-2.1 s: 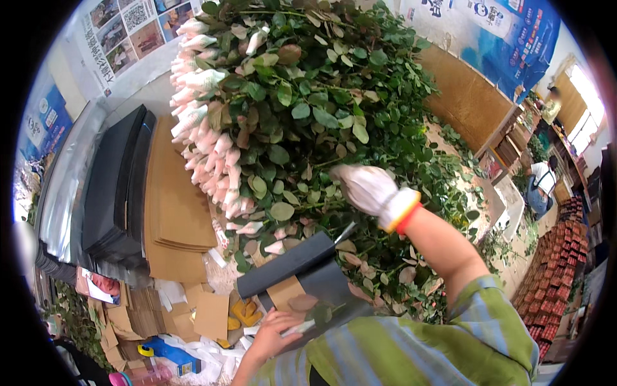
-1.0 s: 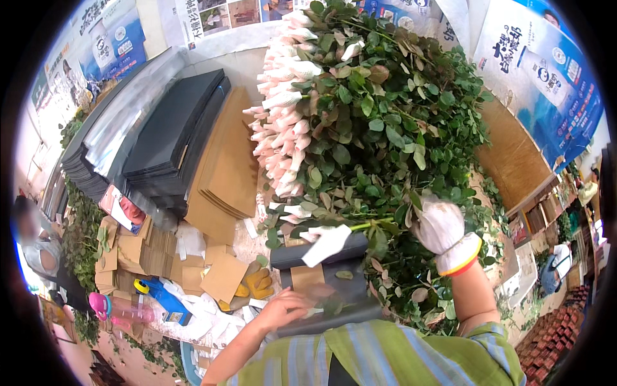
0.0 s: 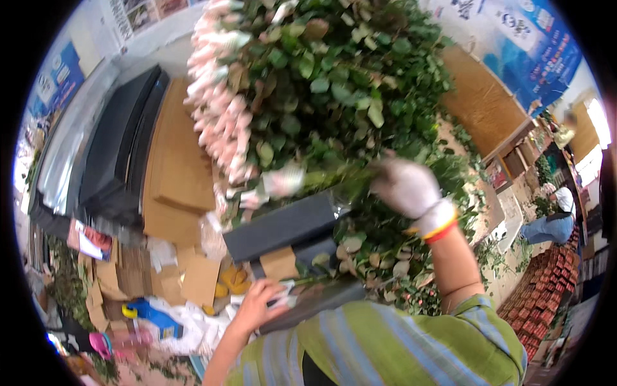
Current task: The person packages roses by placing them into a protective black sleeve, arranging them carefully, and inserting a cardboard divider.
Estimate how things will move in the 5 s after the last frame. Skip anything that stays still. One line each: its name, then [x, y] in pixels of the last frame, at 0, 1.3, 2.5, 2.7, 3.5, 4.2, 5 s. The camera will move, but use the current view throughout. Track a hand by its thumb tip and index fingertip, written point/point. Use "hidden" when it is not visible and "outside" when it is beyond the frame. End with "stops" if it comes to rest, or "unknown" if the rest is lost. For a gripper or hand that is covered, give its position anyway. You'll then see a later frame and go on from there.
pink rose with leafy stem: [283, 181] [277, 275] hidden hidden hidden hidden hidden
pink rose with leafy stem: [253, 199] [257, 200] [266, 265] [266, 266] hidden hidden hidden
pink rose with leafy stem: hidden hidden hidden hidden [283, 298] [303, 292] [298, 295]
left hand: [287, 310]/[283, 288] [285, 296]/[283, 286] [281, 298]/[275, 272] [278, 299]/[272, 271] [284, 292]/[279, 276] [292, 291]/[289, 267] [252, 272]/[252, 272]
right hand: [381, 185]/[377, 173] [348, 189]/[346, 179] [355, 184]/[357, 178] [351, 186]/[350, 178] [402, 231]/[391, 226] [324, 284]/[314, 275] [316, 288]/[296, 276]

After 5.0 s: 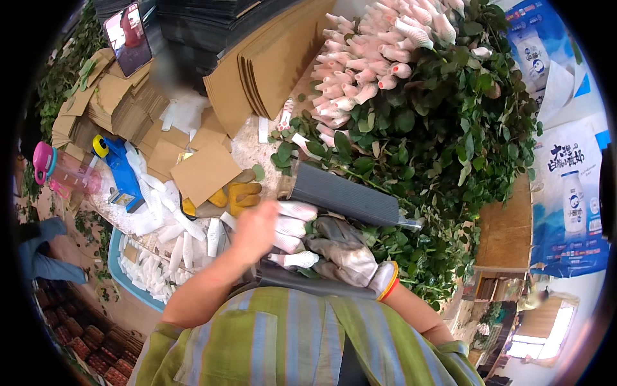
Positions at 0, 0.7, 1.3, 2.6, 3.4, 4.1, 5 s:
pink rose with leafy stem: [297, 260] [297, 260] [296, 260] [297, 237] [306, 209] stops
left hand: [271, 205]/[267, 204] [225, 247]/[225, 222] [270, 266]/[268, 258] [284, 253]/[292, 230] [286, 243]/[297, 226] [284, 242]/[296, 219] [280, 241]/[296, 218]
right hand: [322, 266]/[314, 242] [319, 263]/[312, 240] [321, 264]/[307, 240] [322, 249]/[316, 231] [328, 228]/[333, 223] [322, 252]/[322, 225] [317, 258]/[322, 249]

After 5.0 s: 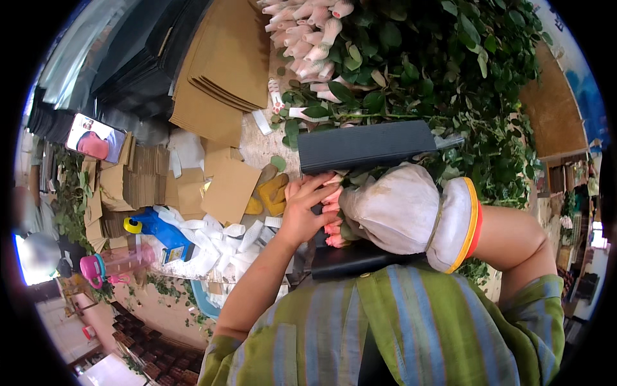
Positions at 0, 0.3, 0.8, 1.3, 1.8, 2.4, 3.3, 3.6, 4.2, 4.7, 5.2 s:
black corrugated sleeve: [366, 174] [366, 174] [366, 174] [366, 174] [367, 188] [366, 190] [377, 161] [380, 209] [366, 185] [382, 189] [382, 189]
brown cardboard divider: [230, 191] [230, 191] [230, 191] [230, 191] [230, 191] [230, 191] [220, 206] [224, 194] [354, 206] [353, 211] [349, 213]
left hand: [331, 217]/[334, 188] [322, 213]/[319, 190] [333, 230]/[329, 202] [332, 229]/[328, 200] [332, 236]/[330, 209] [328, 207]/[328, 182] [331, 176]/[318, 182] [333, 171]/[319, 176] [314, 164]/[300, 175] [342, 240]/[344, 188] [332, 230]/[348, 192]
right hand: [366, 223]/[368, 211] [357, 226]/[359, 219] [361, 222]/[365, 212] [350, 213]/[347, 203] [426, 252]/[424, 235] [381, 277]/[362, 246] [245, 204]/[236, 196] [275, 205]/[260, 189] [359, 199]/[375, 203] [364, 209]/[376, 207] [414, 156]/[415, 145]

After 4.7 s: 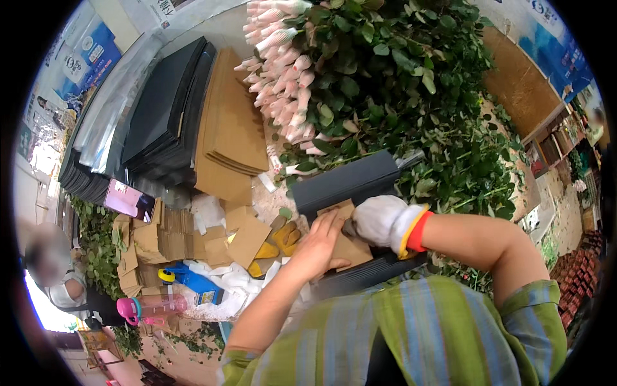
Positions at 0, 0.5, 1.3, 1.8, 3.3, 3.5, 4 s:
black corrugated sleeve: [357, 207] [357, 207] [364, 222] [365, 225] [361, 228] [372, 234] [362, 224]
bunch of pink roses: hidden hidden [336, 180] [342, 185] [303, 155] [312, 145] [369, 172]
left hand: [345, 264]/[338, 221] [336, 257]/[342, 223] [332, 237]/[320, 218] [337, 238]/[324, 218] [326, 238]/[311, 217] [324, 236]/[311, 206] [331, 203]/[316, 159]
right hand: [356, 234]/[368, 231] [383, 181]/[385, 172] [353, 161]/[339, 155] [386, 172]/[376, 154] [369, 152]/[360, 136] [387, 140]/[380, 100] [400, 163]/[389, 121]

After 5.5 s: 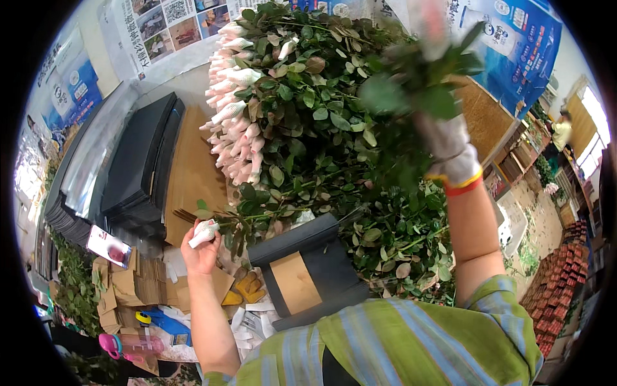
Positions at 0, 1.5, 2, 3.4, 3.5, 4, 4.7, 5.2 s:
bunch of pink roses: [424, 48] [277, 199] [280, 194] [344, 255] [336, 260] [319, 280] [334, 308] [322, 281]
rose with white net cap: [204, 233] [226, 235] [212, 307] [243, 283] stops
white foam net cap: hidden hidden hidden [316, 260] [294, 278] [284, 321] [183, 326] hidden
white foam net cap: hidden hidden hidden [354, 202] [346, 207] [320, 237] [336, 273] [229, 290]
white foam net cap: hidden hidden hidden hidden hidden [333, 302] [321, 310] [311, 316]
left hand: [190, 228]/[196, 217] [214, 255]/[216, 247] [221, 307]/[216, 301] [294, 301]/[280, 272] [294, 306]/[279, 283] [265, 349]/[254, 336] [283, 314]/[275, 308] [301, 339]/[287, 338]
right hand: [396, 112]/[390, 95] [328, 191]/[321, 183] [327, 188]/[328, 182] [366, 231]/[358, 205] [360, 240]/[349, 215] [363, 261]/[333, 233] [369, 273]/[343, 246] [365, 252]/[350, 230]

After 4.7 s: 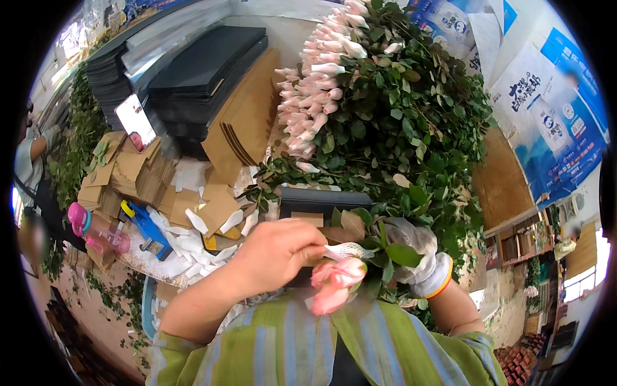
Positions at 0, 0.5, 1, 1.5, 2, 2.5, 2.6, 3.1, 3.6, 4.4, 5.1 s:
bunch of pink roses: [339, 278] [346, 246] [309, 214] [305, 227] [304, 235] [303, 235] [306, 236] [297, 239] [293, 237] [301, 239] [298, 241]
white foam net cap: [345, 252] [233, 222] stops
white foam net cap: [327, 275] [319, 275] [240, 205] stops
left hand: [311, 254]/[308, 245] [306, 289]/[289, 284] [295, 261]/[304, 243] [297, 269]/[306, 247] [291, 275]/[298, 261] [289, 270]/[304, 258] [291, 269]/[308, 250] [290, 272]/[302, 250] [292, 265]/[297, 250] [291, 253]/[295, 236] [291, 242]/[302, 223]
right hand: [383, 261]/[378, 224] [393, 239]/[397, 211] [376, 234]/[378, 202] [346, 250]/[353, 250] [362, 260]/[363, 256] [350, 246]/[353, 240] [350, 238]/[349, 225] [343, 245]/[336, 235] [330, 241]/[322, 223] [338, 236]/[328, 221] [394, 241]/[391, 237]

